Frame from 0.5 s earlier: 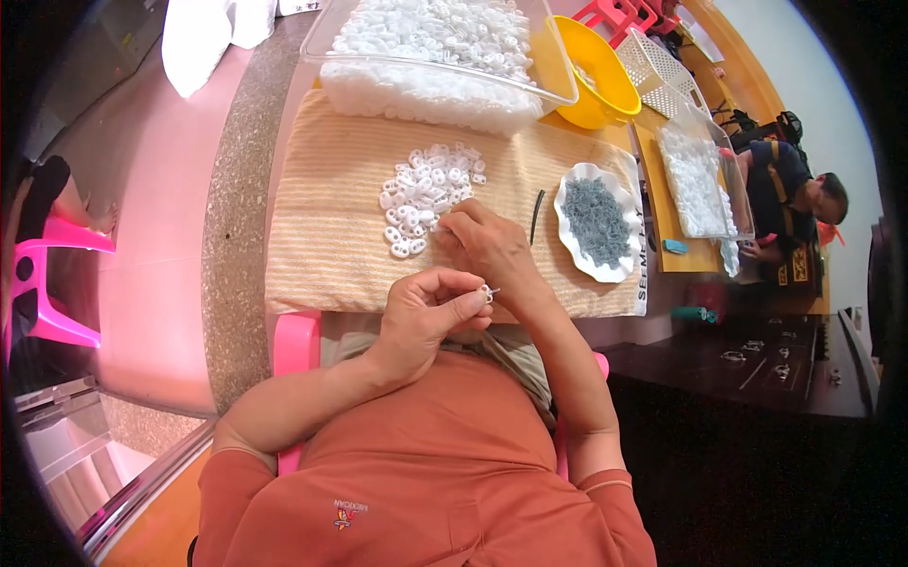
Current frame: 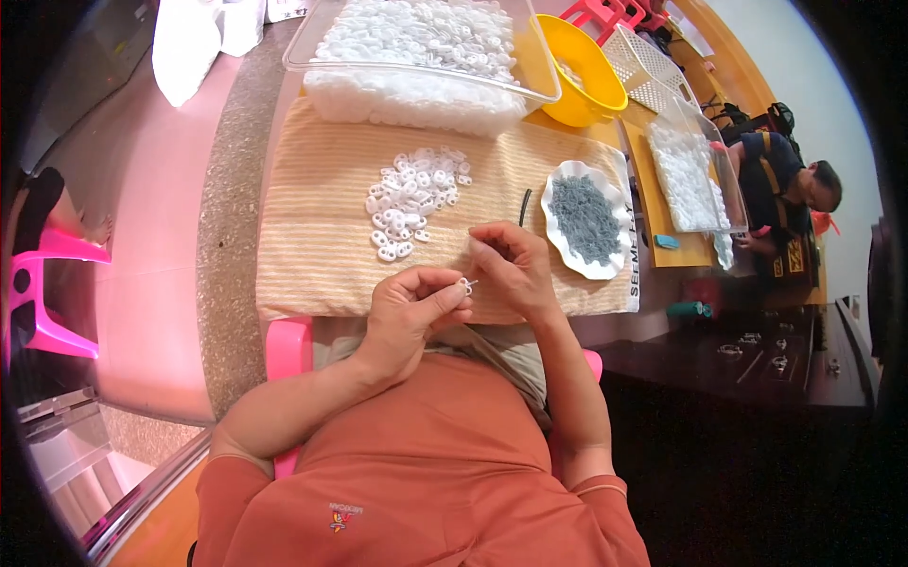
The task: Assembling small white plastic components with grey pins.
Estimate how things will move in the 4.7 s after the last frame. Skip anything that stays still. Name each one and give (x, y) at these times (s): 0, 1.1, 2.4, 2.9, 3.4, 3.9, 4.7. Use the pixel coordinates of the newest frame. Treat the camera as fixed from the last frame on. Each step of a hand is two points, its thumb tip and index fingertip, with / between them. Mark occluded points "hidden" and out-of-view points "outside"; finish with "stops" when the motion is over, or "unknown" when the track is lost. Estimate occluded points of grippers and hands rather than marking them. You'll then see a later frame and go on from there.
right hand: (475, 247)/(472, 239) (478, 279)/(466, 266) (487, 280)/(473, 257) (486, 286)/(473, 263) (480, 288)/(466, 267) (480, 291)/(467, 269) (484, 296)/(467, 278)

